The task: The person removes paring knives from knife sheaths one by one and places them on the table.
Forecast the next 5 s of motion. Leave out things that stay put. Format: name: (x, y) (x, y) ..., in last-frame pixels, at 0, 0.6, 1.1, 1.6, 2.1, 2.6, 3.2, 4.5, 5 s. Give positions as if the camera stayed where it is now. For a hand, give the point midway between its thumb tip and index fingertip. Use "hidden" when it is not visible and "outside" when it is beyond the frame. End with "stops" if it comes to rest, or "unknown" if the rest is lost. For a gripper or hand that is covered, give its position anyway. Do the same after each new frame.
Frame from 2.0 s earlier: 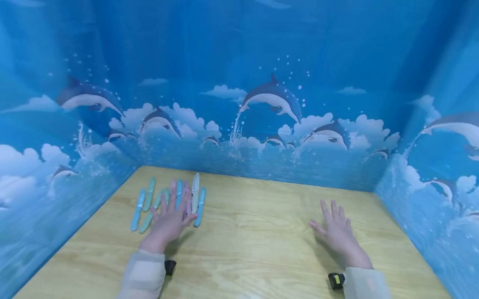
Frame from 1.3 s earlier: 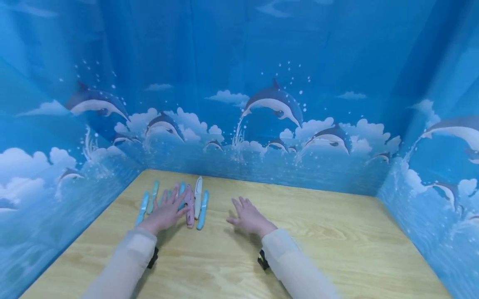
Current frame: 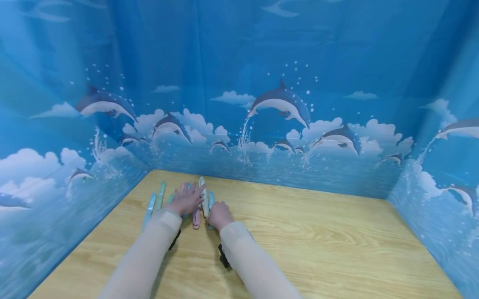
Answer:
paring knife with blue handle and white blade: (210, 213) (219, 206) (226, 206) (241, 213) (261, 223) (264, 224) stops
blue knife sheath: (211, 199) (214, 199) (219, 203) (232, 210) (251, 223) (254, 223) (254, 224) stops
left hand: (203, 192) (211, 195) (221, 203) (232, 216) (249, 229) (253, 231) (252, 232) (256, 234) (256, 234)
right hand: (209, 215) (222, 212) (225, 210) (240, 217) (256, 227) (259, 229) stops

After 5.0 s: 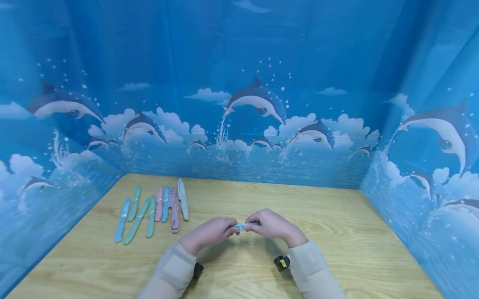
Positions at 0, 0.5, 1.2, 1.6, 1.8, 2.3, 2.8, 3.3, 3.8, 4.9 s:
paring knife with blue handle and white blade: (245, 225) (247, 224) (246, 224) (247, 224) (248, 224) (248, 223) (249, 222) (250, 222) (251, 222) (255, 221)
right hand: (243, 229) (243, 229) (244, 229) (244, 228) (245, 228) (247, 227) (248, 227) (250, 226) (251, 226) (255, 224)

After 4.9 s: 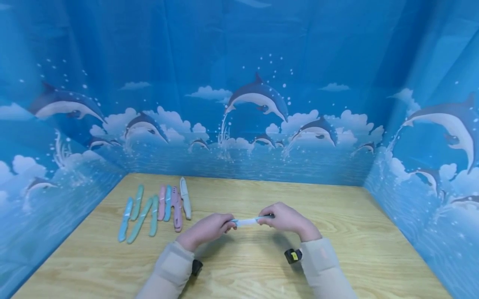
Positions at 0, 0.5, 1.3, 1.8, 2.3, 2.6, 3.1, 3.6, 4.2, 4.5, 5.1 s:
paring knife with blue handle and white blade: (257, 219) (262, 204) (244, 206) stops
blue knife sheath: (233, 221) (223, 211) (224, 207) stops
paring knife with white handle and steel blade: (186, 202) (186, 202) (186, 202) (186, 202) (186, 202) (186, 202) (184, 194) (185, 197) (193, 198) stops
white knife sheath: (183, 187) (183, 187) (183, 187) (183, 187) (183, 187) (183, 187) (182, 185) (183, 187) (194, 189) (199, 188) (201, 184)
left hand: (233, 228) (223, 215) (226, 201) (224, 202) (222, 205) (216, 192) (200, 193) (193, 201) (194, 209) (195, 204) (195, 200)
right hand: (258, 222) (262, 206) (244, 205) stops

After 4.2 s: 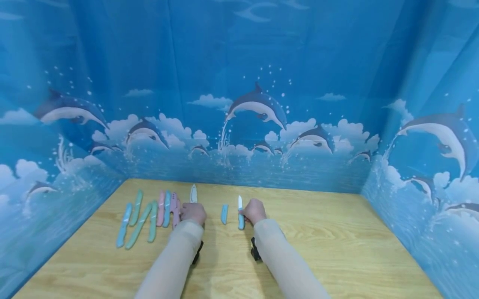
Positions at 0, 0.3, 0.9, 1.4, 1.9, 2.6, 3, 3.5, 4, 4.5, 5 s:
paring knife with white handle and steel blade: (193, 203) (196, 201) (195, 199) (203, 197) (228, 211) (248, 228) stops
white knife sheath: (194, 194) (199, 193) (201, 189) (216, 185) (243, 205) (259, 228) stops
left hand: (193, 214) (194, 209) (195, 205) (203, 204) (226, 219) (246, 237) stops
right hand: (240, 216) (240, 215) (239, 213) (243, 194) (247, 204) (253, 231) (257, 234) stops

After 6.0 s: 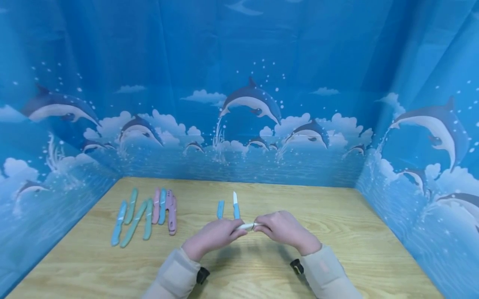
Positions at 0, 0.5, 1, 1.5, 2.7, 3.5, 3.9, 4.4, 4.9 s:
white knife sheath: (258, 224) (258, 224) (259, 224) (263, 222) (265, 222) (266, 221) stops
right hand: (255, 231) (255, 231) (256, 230) (259, 229) (262, 229) stops

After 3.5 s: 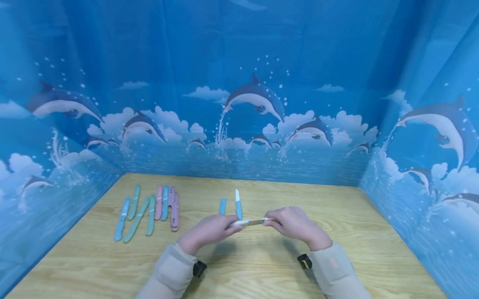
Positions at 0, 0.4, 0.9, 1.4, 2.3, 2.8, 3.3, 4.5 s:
paring knife with white handle and steel blade: (245, 223) (245, 222) (246, 222) (245, 222) (241, 219) (230, 204) (246, 198) (254, 206)
white knife sheath: (268, 219) (268, 219) (269, 219) (271, 219) (281, 213) (288, 199) (281, 196) (272, 213)
left hand: (239, 231) (240, 231) (239, 231) (239, 231) (234, 227) (229, 212) (246, 202) (253, 206)
right hand: (265, 227) (266, 227) (266, 226) (267, 226) (277, 218) (286, 204) (278, 194) (270, 208)

